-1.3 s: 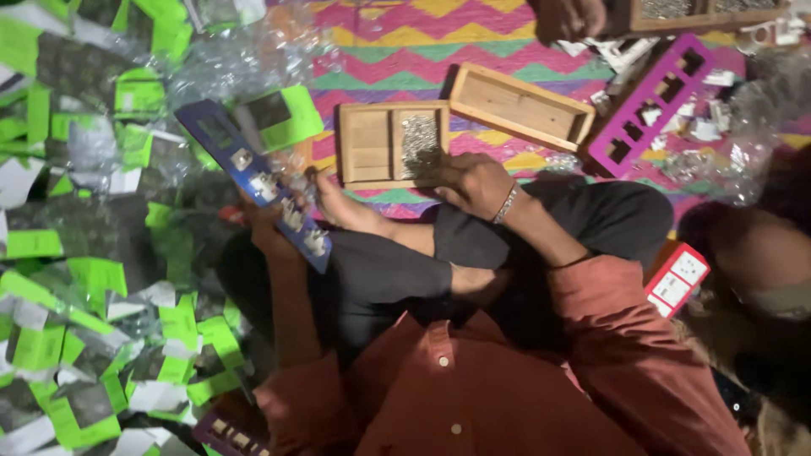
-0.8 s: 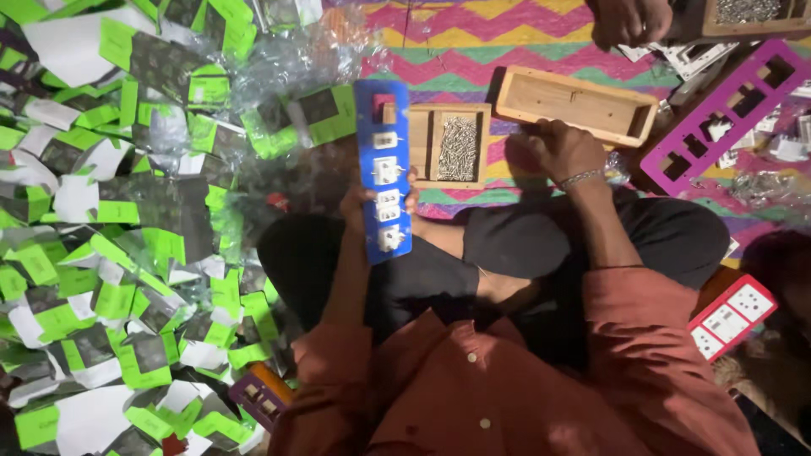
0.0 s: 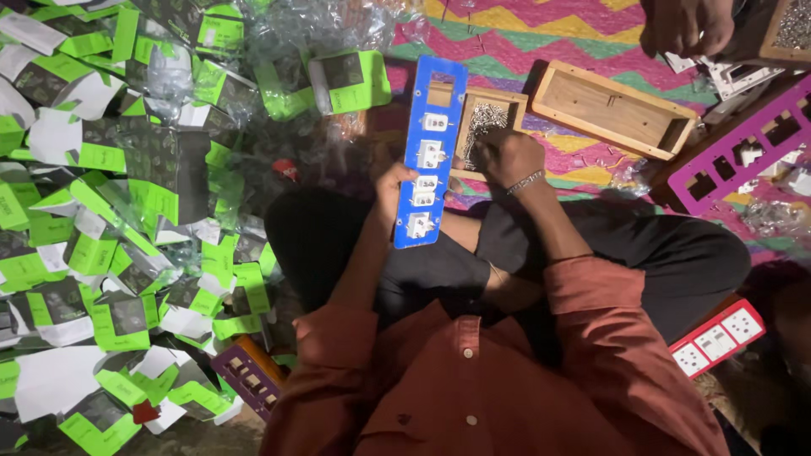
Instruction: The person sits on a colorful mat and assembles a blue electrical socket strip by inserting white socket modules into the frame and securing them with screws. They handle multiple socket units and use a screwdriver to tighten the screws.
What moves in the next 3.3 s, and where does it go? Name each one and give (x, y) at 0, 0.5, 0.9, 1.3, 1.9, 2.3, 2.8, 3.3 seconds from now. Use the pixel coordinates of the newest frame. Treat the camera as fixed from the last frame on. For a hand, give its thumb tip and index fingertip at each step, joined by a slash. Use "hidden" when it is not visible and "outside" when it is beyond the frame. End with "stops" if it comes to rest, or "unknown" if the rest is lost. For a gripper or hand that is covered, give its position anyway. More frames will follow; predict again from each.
blue socket strip plate with white modules: (428, 152) (442, 127) (444, 129) (450, 131) (454, 131) (452, 129) (419, 103) (413, 105)
small metal screw: hidden (524, 120) (490, 130) (490, 122) hidden hidden hidden hidden
left hand: (409, 171)/(444, 155) (449, 172)/(421, 107) (454, 169)/(446, 111) (461, 176)/(459, 116) (460, 174)/(455, 129) (455, 164)/(479, 131) (425, 151)/(417, 107) (422, 149)/(409, 107)
right hand: (478, 148)/(481, 144) (503, 124)/(512, 126) (498, 134)/(495, 129) (485, 136)/(489, 131) (486, 131)/(496, 129) (498, 130)/(493, 130) (475, 163)/(471, 154) (474, 160)/(475, 151)

